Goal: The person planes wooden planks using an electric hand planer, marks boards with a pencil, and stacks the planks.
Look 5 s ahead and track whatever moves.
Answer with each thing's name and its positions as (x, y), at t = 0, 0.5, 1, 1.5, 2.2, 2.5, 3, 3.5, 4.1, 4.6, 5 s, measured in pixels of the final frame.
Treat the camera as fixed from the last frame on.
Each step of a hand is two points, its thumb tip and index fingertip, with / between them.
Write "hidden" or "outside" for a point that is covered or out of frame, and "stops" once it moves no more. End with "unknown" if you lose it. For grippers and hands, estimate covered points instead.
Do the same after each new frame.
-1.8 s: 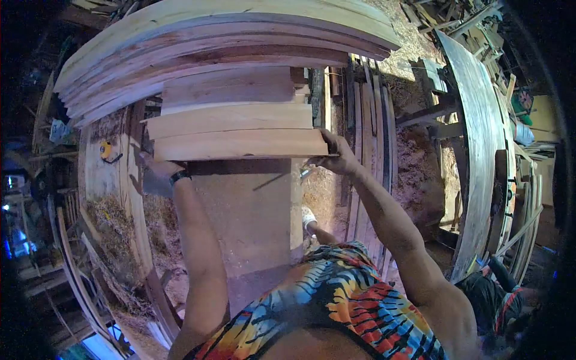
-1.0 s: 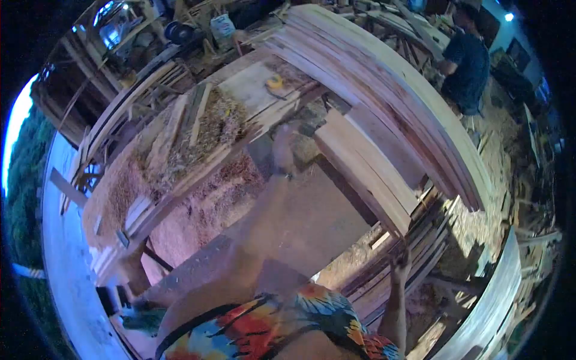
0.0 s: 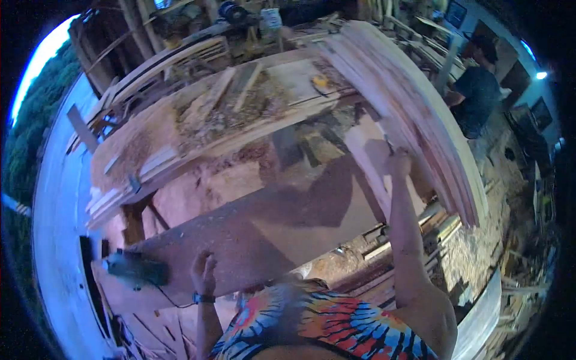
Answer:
dark pencil: (390, 146) (392, 167) (392, 167) (392, 167) (392, 167) (392, 167) hidden hidden hidden hidden hidden
short wooden plank with a knot: (212, 97) (212, 97) (212, 97) (216, 90) (220, 97) (183, 146) (163, 199) (157, 231) (127, 293) (140, 309) (131, 312)
left hand: (210, 257)/(209, 251) (198, 267)/(197, 263) (176, 298)/(175, 297) (180, 309)/(179, 308) (170, 302)/(171, 298) (156, 295)/(154, 289) (155, 296)/(151, 290) (155, 271)/(159, 260) (123, 302)/(122, 294) (131, 314)/(133, 305) (124, 314)/(124, 308)
right hand: (390, 154)/(399, 150) (286, 140)/(291, 123) (203, 129)/(204, 124) (184, 117)/(193, 108) (218, 101)/(217, 104) (190, 197)/(195, 188) (189, 247)/(194, 231) (182, 269)/(173, 251) (138, 277)/(135, 263) (121, 278)/(117, 264) (120, 279)/(118, 267)

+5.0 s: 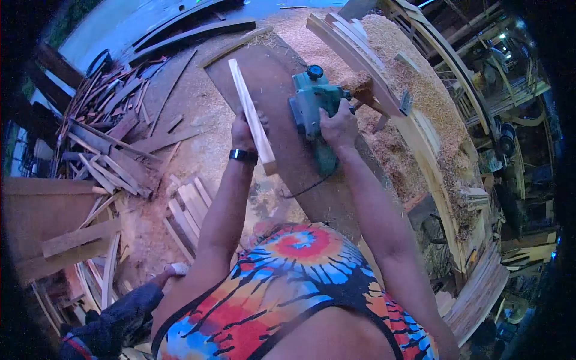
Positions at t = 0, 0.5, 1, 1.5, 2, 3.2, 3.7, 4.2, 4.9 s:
short wooden plank with a knot: (252, 115) (234, 72) (236, 64) (238, 61) (241, 64) (228, 65) (223, 65) (242, 79) (251, 100)
left hand: (241, 104)/(256, 104) (222, 59)/(233, 56) (226, 54)/(238, 59) (224, 53)/(236, 52) (221, 50)/(231, 51) (207, 58)/(222, 47) (206, 60)/(219, 50) (226, 67)/(235, 68) (265, 103)/(230, 93)

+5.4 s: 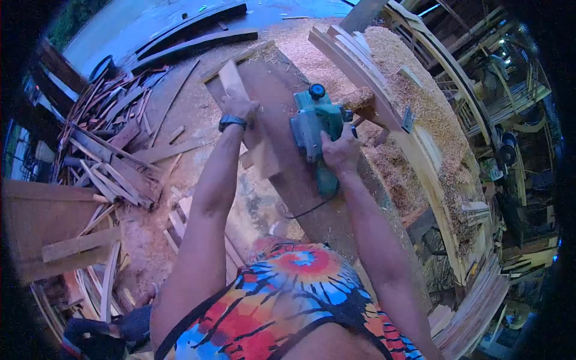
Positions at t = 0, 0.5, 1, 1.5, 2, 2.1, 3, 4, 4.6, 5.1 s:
short wooden plank with a knot: (248, 119) (254, 131) (250, 115) (250, 120) (252, 120) (252, 119) (223, 80) (238, 95) (231, 84) (240, 99)
green electric hand planer: (320, 135) (319, 133) (319, 132) (320, 133) (302, 192) (297, 194) (249, 120) (282, 165) (259, 134) (290, 183)
left hand: (257, 105)/(228, 88) (251, 142)/(267, 130) (250, 124)/(262, 110) (249, 105)/(228, 79) (242, 105)/(222, 71) (238, 101)/(223, 71) (217, 88)/(222, 75) (216, 86)/(219, 73) (200, 90)/(218, 73) (204, 90)/(219, 72)
right hand: (323, 132)/(338, 125) (324, 132)/(338, 125) (323, 131)/(337, 127) (321, 126)/(324, 130) (307, 214)/(315, 201) (300, 219)/(309, 207) (244, 126)/(257, 129) (288, 188)/(298, 189) (256, 141)/(270, 153) (296, 212)/(309, 208)

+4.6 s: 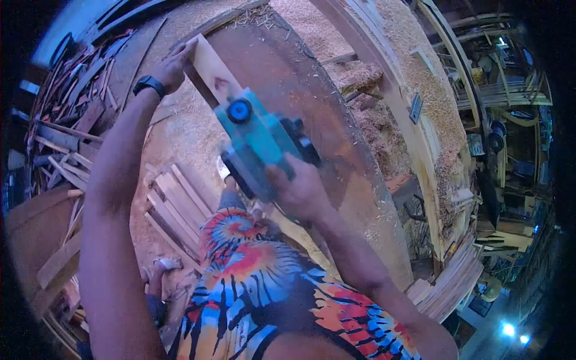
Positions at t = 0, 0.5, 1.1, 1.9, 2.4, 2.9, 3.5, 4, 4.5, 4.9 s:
short wooden plank with a knot: (218, 74) (233, 97) (209, 64) (218, 101) (218, 101) (244, 138) (286, 163) (285, 162) (283, 153) (275, 159)
green electric hand planer: (263, 148) (296, 194) (263, 146) (180, 34) (319, 149) (357, 178) (363, 185) stops
left hand: (170, 66)/(192, 42) (174, 65)/(194, 41) (175, 69)/(193, 44) (170, 106)/(173, 99) (259, 157)/(226, 124) (282, 169)/(240, 142) (263, 142)/(232, 119) (261, 138)/(234, 122) (256, 134)/(233, 113) (257, 132)/(229, 116)
right hand: (264, 168)/(276, 167) (310, 238)/(316, 218) (270, 180)/(284, 177) (154, 18)/(169, 20) (331, 158)/(336, 150) (361, 184)/(365, 177) (360, 187)/(363, 181) stops

